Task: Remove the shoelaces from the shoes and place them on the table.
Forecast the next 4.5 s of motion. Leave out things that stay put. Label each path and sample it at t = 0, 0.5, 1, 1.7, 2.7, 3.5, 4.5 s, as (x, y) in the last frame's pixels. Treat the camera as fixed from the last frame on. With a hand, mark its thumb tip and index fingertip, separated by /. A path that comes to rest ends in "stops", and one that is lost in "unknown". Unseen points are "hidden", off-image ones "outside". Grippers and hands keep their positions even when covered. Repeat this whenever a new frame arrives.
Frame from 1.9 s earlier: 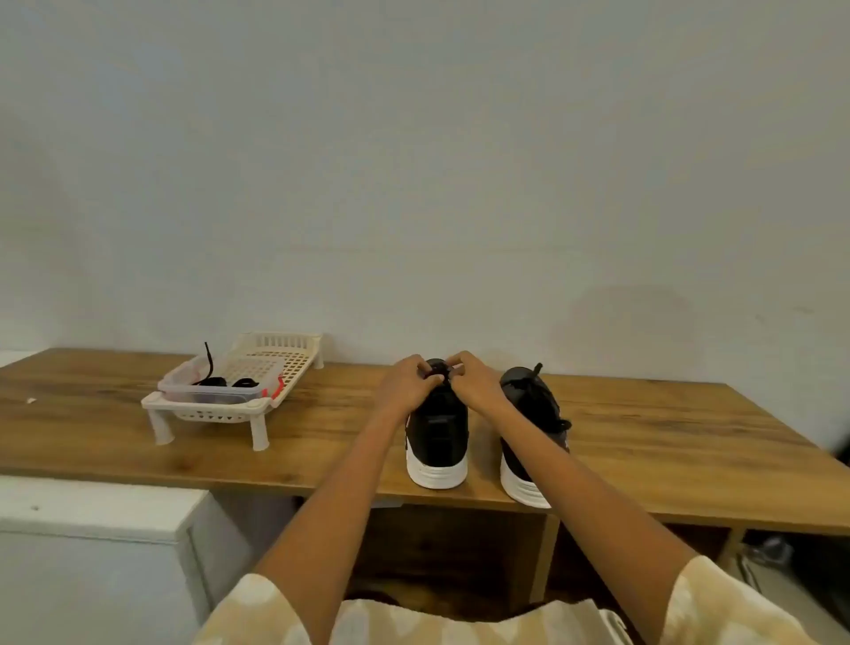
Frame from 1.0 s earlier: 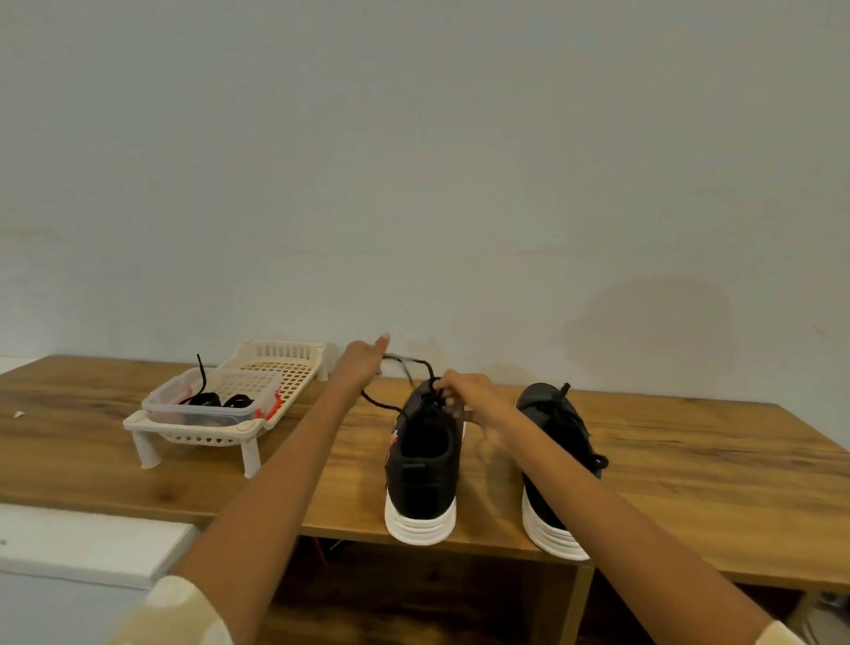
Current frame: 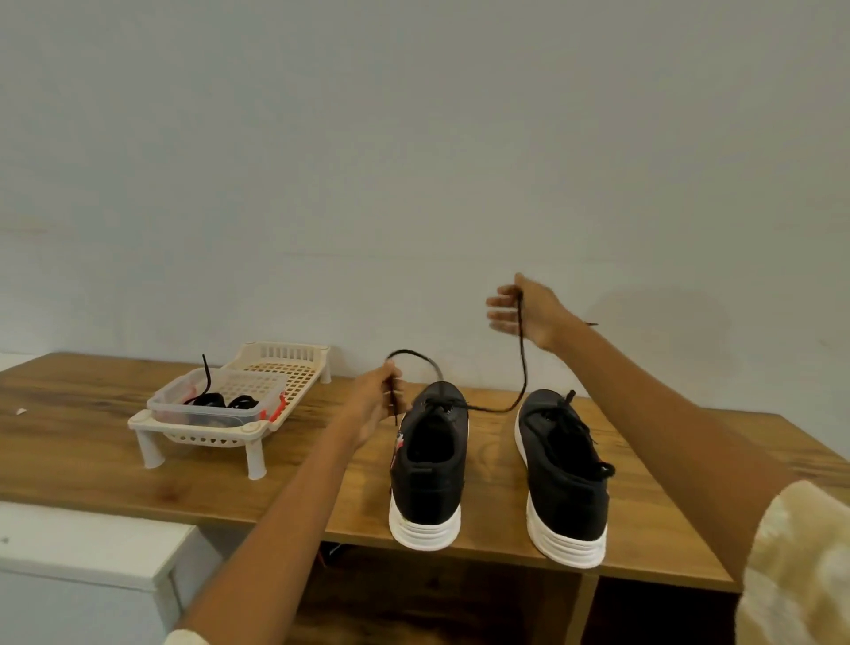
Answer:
black shoelace: (467, 403) (450, 411) (443, 413) (434, 414) (441, 427) (436, 406) (438, 378)
black sneaker with white sole: (429, 469) (429, 469) (429, 469) (429, 469) (447, 488) stops
left hand: (393, 366)/(402, 378) (429, 394)/(436, 397) (429, 389)/(440, 413) (321, 327)/(317, 335) (439, 408)/(444, 407) (439, 397)/(444, 400) (444, 385)/(457, 396)
right hand: (516, 275)/(497, 296) (453, 374)/(475, 393) (450, 394)/(450, 404) (490, 336)/(506, 350) (461, 421)/(459, 402) (433, 371)/(445, 377) (428, 314)/(433, 325)

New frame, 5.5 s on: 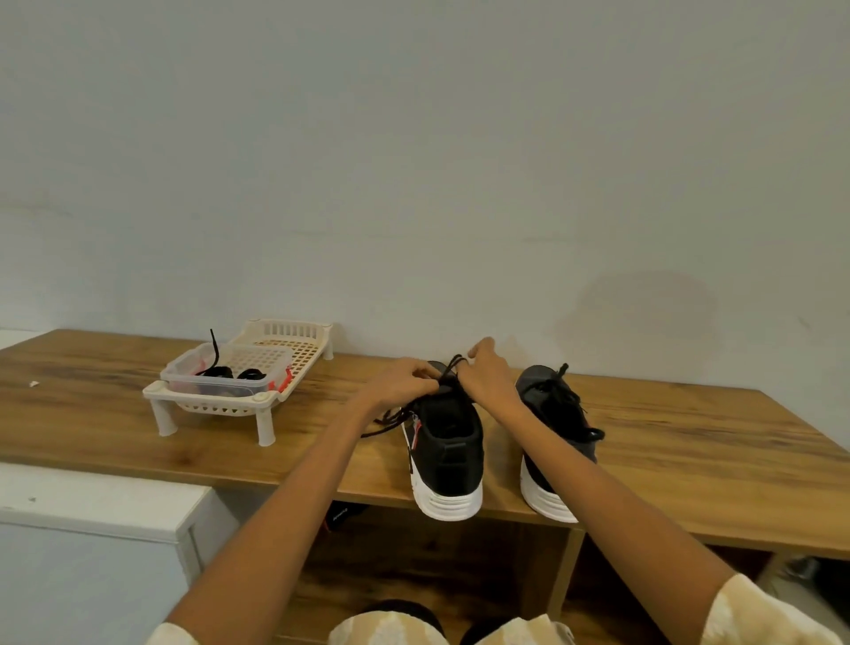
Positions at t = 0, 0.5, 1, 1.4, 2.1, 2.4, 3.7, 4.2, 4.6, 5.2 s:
black shoelace: (438, 382) (435, 376) (438, 367) (436, 367) (453, 341) (447, 345) (440, 368) (453, 355) (465, 365) (469, 384)
left hand: (439, 386)/(444, 376) (444, 327)/(438, 339) (430, 314)/(442, 332) (433, 324)/(427, 309) (448, 369)/(445, 378) (457, 293)/(456, 301) (409, 381)/(423, 372) (448, 299)/(445, 307) (438, 334)/(435, 339) (413, 360)/(420, 364)
right hand: (462, 359)/(473, 351) (450, 352)/(466, 376) (442, 326)/(435, 336) (450, 350)/(451, 339) (479, 236)/(472, 242) (441, 357)/(439, 354) (446, 314)/(452, 329) (439, 354)/(438, 350) (480, 328)/(474, 333) (482, 342)/(493, 362)

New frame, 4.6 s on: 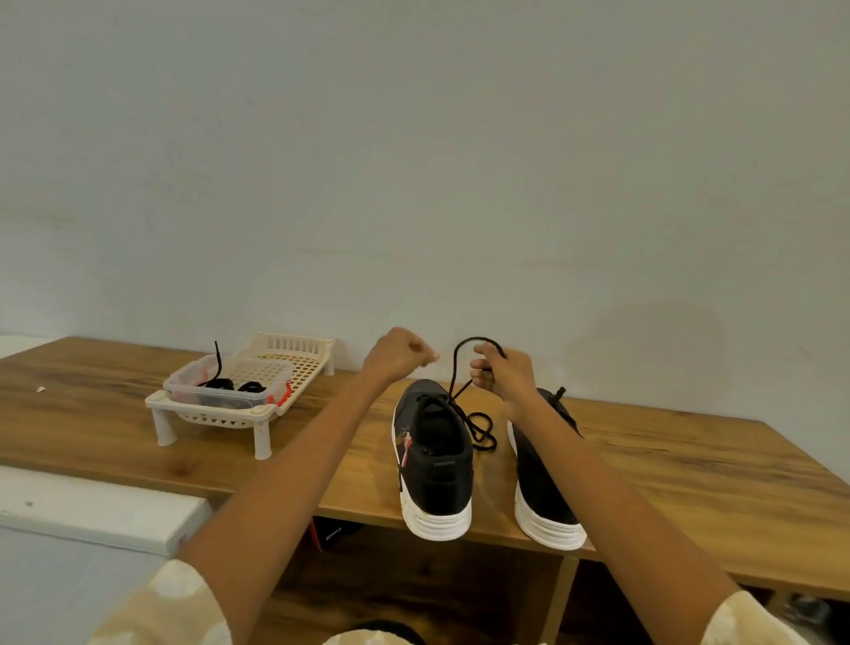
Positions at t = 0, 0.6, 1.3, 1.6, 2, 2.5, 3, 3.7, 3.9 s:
black shoelace: (462, 386) (466, 405) (449, 410) (429, 387) (431, 379) (424, 343) (398, 355) (423, 405) (430, 403)
left hand: (437, 354)/(434, 359) (411, 379)/(418, 383) (404, 381)/(413, 385) (435, 389)/(435, 396) (418, 314)/(416, 321) (443, 365)/(446, 368) (385, 298)/(392, 298) (352, 392)/(341, 372) (377, 390)/(370, 376)
right hand: (478, 349)/(472, 354) (480, 363)/(491, 384) (429, 397)/(438, 404) (409, 339)/(424, 352) (428, 381)/(434, 392) (407, 262)/(407, 275) (418, 366)/(422, 370) (450, 364)/(447, 369) (449, 388)/(442, 388)

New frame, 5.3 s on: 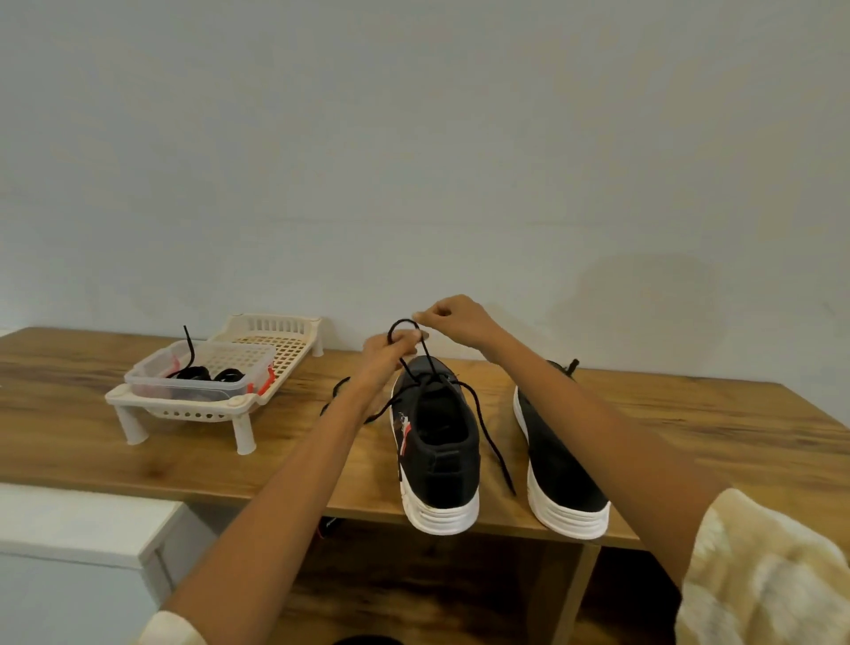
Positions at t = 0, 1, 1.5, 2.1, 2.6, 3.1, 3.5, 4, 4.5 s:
black shoelace: (422, 366) (388, 341) (392, 361) (378, 413) (437, 360) (433, 342) (432, 337) (411, 317) (467, 347)
left hand: (419, 330)/(428, 333) (370, 258)/(392, 265) (401, 322)/(411, 330) (431, 389)/(435, 361) (433, 375)/(431, 374) (433, 280)/(438, 289) (433, 282)/(441, 305) (398, 246)/(405, 251) (428, 363)/(425, 375)
right hand: (410, 312)/(437, 339) (408, 357)/(410, 358) (393, 300)/(400, 299) (432, 378)/(430, 370) (455, 312)/(461, 343) (437, 327)/(420, 329) (438, 274)/(436, 292) (401, 340)/(392, 342) (549, 251)/(538, 252)

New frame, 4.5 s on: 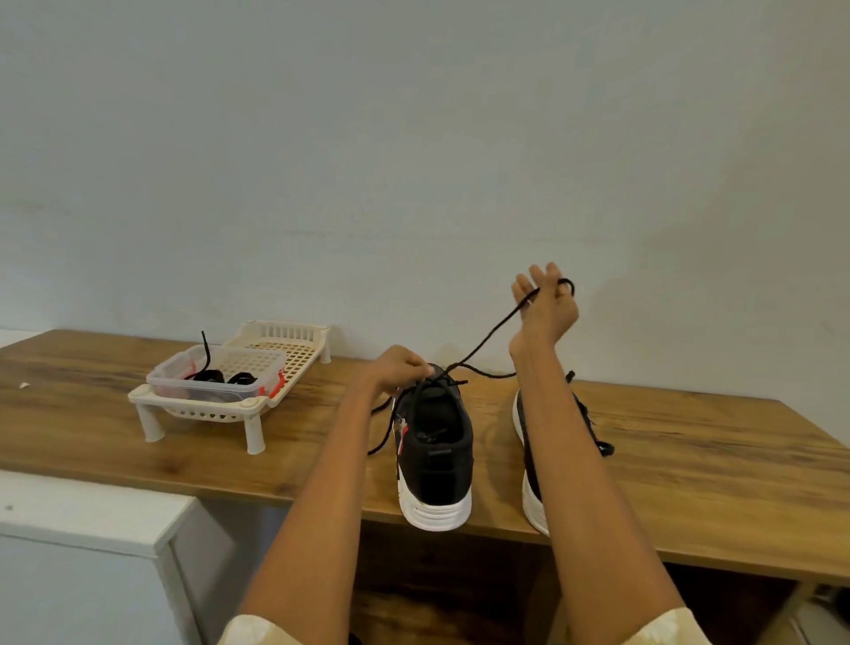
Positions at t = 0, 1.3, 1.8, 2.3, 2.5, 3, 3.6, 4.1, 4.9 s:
black shoelace: (467, 356) (429, 365) (426, 370) (424, 354) (414, 358) (425, 347) (434, 349) (391, 376) (438, 352)
left hand: (430, 371)/(427, 383) (427, 359)/(431, 362) (411, 345)/(422, 340) (438, 351)/(440, 355) (410, 316)/(413, 323) (442, 354)/(441, 357) (436, 357)/(440, 352) (374, 336)/(386, 334) (439, 364)/(438, 374)
right hand: (546, 267)/(536, 267) (427, 324)/(424, 331) (422, 363)/(426, 369) (416, 304)/(417, 306) (419, 354)/(426, 360) (428, 281)/(423, 282) (434, 301)/(427, 300) (435, 378)/(433, 367) (455, 307)/(460, 306)

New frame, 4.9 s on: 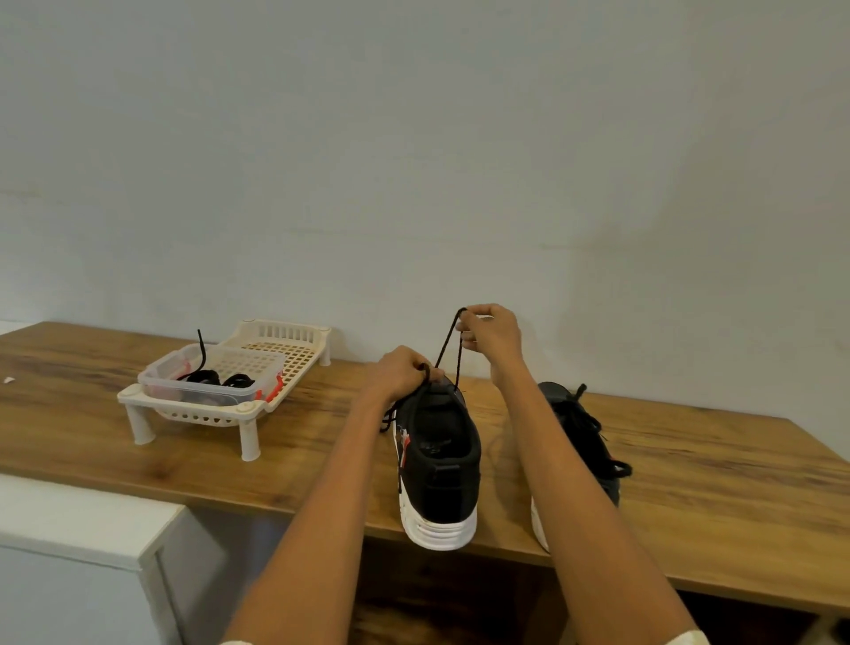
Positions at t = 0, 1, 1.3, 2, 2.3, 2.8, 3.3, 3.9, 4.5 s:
black shoelace: (444, 359) (433, 342) (424, 354) (399, 396) (383, 397) (426, 382) (444, 336) (429, 317) (439, 292)
left hand: (445, 371)/(444, 383) (437, 335)/(443, 342) (438, 303)/(445, 304) (396, 374)/(395, 383) (347, 351)/(348, 355) (412, 359)/(420, 359) (449, 355)/(452, 356) (422, 275)/(432, 276) (448, 346)/(458, 348)
right hand: (463, 313)/(468, 313) (461, 315)/(459, 314) (428, 343)/(425, 348) (478, 378)/(493, 385) (442, 383)/(451, 392) (431, 353)/(435, 353) (442, 271)/(437, 265) (416, 339)/(419, 347) (450, 264)/(441, 261)

